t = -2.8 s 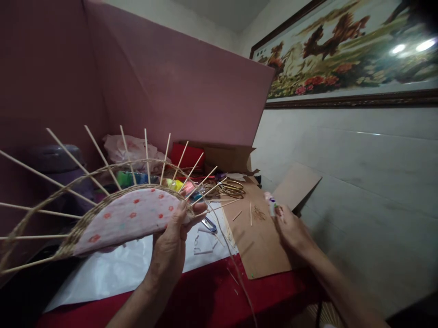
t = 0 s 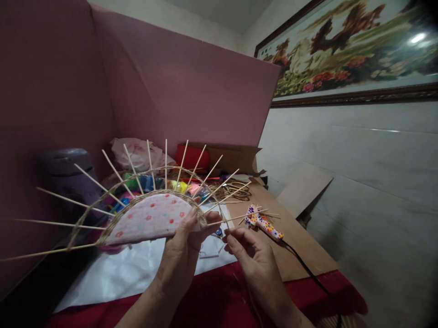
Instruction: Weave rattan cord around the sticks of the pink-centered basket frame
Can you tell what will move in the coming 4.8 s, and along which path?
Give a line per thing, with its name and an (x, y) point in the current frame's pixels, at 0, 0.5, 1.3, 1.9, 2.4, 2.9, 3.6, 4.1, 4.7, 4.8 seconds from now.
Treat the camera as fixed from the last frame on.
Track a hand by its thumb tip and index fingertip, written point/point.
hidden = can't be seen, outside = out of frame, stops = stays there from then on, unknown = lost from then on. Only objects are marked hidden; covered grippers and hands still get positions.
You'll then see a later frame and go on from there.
pink-centered basket frame with sticks: (151, 217) (148, 219) (147, 224) (149, 224) (152, 223) (147, 223) (151, 220) (176, 185) (186, 176) (184, 176)
rattan cord: (227, 230) (238, 257) (241, 264) (246, 264) (249, 265) (234, 237) (229, 244) (226, 217) (218, 207) (220, 203)
left hand: (197, 212)/(207, 209) (195, 210)/(203, 210) (196, 212)/(200, 212) (195, 210)/(202, 210) (197, 210)/(204, 211) (198, 212)/(205, 210) (196, 208)/(201, 210) (209, 182)/(212, 186) (209, 177)/(208, 180) (208, 178)/(206, 181)
right hand: (230, 236)/(225, 236) (251, 263)/(244, 266) (252, 299)/(249, 291) unknown

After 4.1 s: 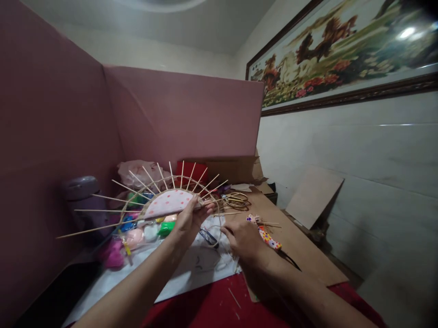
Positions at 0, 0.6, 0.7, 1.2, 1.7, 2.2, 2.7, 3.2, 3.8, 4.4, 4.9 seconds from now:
pink-centered basket frame with sticks: (168, 202) (181, 192) (179, 192) (182, 204) (178, 218) stops
rattan cord: (219, 230) (213, 220) (215, 216) (217, 222) (222, 229) (227, 241) (230, 252) (229, 250) (238, 254) (237, 265) (230, 258)
left hand: (201, 197)/(204, 200) (204, 191)/(203, 194) (203, 192)/(202, 195) (206, 212)/(207, 214) (211, 227)/(218, 221) (210, 227)/(216, 224) (233, 245)/(234, 254) (231, 246)/(229, 253) (240, 249)/(233, 256) (226, 239)/(222, 246) (218, 229)/(214, 235)
right hand: (224, 228)/(224, 234) (215, 219)/(219, 227) (218, 217)/(219, 226) (218, 222)/(221, 233) (223, 230)/(222, 239) (230, 245)/(228, 248) (234, 250)/(231, 255) (235, 248)/(229, 252) (245, 245)/(241, 252) (307, 260)/(314, 272) (320, 288)/(315, 295)

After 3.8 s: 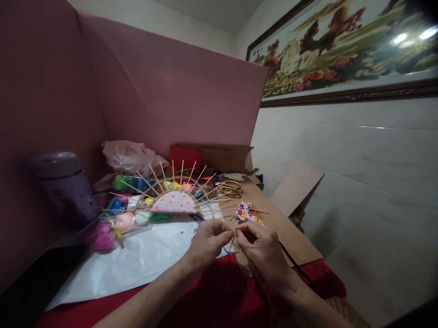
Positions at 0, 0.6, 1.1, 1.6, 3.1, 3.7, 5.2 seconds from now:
rattan cord: (233, 237) (232, 247) (226, 240) (222, 238) (220, 238) (224, 238) (228, 242)
left hand: (237, 232)/(229, 239) (223, 223)/(218, 230) (215, 214)/(210, 219) (200, 201)/(197, 208) (222, 231)/(219, 230) (230, 238)/(222, 246) (220, 225)/(216, 233)
right hand: (241, 229)/(236, 235) (297, 241)/(301, 251) (304, 265)/(299, 270) (239, 269)/(238, 273) (226, 244)/(219, 243) (230, 241)/(226, 247) (240, 251)/(236, 251)

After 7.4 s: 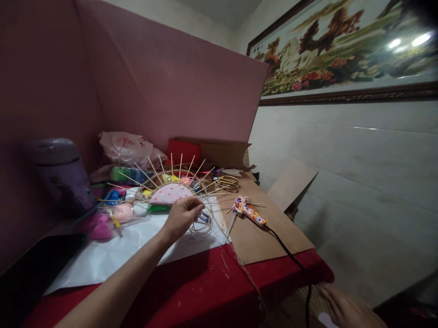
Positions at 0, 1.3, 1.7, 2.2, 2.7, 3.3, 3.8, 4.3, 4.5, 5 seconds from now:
rattan cord: (218, 224) (211, 224) (209, 225) (208, 226) (209, 228) (236, 245) (228, 231) (222, 224) (221, 223) (217, 221)
small green scrap: hidden (251, 288) (251, 288) (251, 288) (241, 264) (246, 245) (243, 281) stops
left hand: (205, 206)/(204, 210) (192, 195)/(193, 198) (187, 191)/(188, 195) (183, 189)/(185, 191) (177, 189)/(182, 187) (236, 246)/(237, 255) (219, 221)/(217, 230) (209, 208)/(208, 217) (208, 208)/(207, 217) (205, 205)/(204, 215)
right hand: (326, 297)/(318, 295) (311, 293)/(301, 288) (266, 261)/(261, 276) (282, 263)/(286, 275) (243, 268)/(237, 265) (247, 246)/(245, 249) (292, 278)/(290, 293) unknown

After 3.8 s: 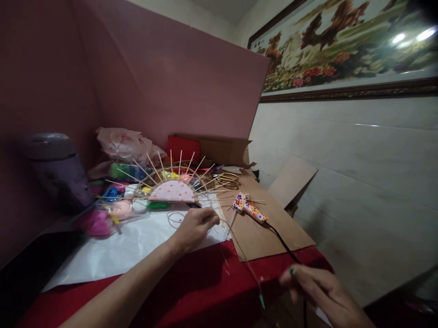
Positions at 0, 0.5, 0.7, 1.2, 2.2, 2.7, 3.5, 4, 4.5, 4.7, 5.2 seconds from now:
rattan cord: (228, 228) (222, 221) (221, 221) (217, 218) (226, 215) (216, 212) (218, 217) (215, 219) (212, 221) (212, 221) (231, 231)
small green scrap: (262, 302) (262, 302) (262, 302) (262, 302) (262, 302) (262, 302) (262, 302) (262, 302) (262, 302) (240, 252) (239, 235)
left hand: (219, 218)/(217, 227) (209, 205)/(208, 215) (208, 205)/(206, 214) (205, 202)/(204, 212) (216, 216)/(217, 224) (203, 199)/(202, 209) (201, 198)/(202, 207) (196, 195)/(196, 205) (193, 193)/(193, 202) (192, 192)/(194, 198) (232, 233)/(235, 243)

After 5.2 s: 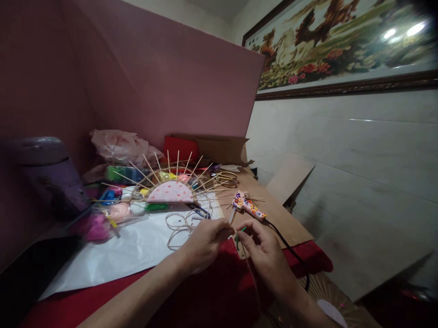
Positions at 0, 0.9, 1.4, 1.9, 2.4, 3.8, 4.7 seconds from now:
rattan cord: (231, 230) (236, 233) (230, 226) (226, 222) (231, 213) (228, 227) (227, 226)
left hand: (232, 232)/(235, 242) (237, 234)/(232, 243) (224, 212)/(221, 221) (227, 218)/(225, 228) (215, 207)/(222, 223) (228, 224)/(227, 227) (230, 224)/(228, 230)
right hand: (238, 231)/(236, 236) (236, 233)/(240, 242) (306, 322)/(306, 324) (230, 224)/(228, 223) (245, 207)/(246, 213) (235, 225)/(228, 229) (234, 228)/(227, 228)

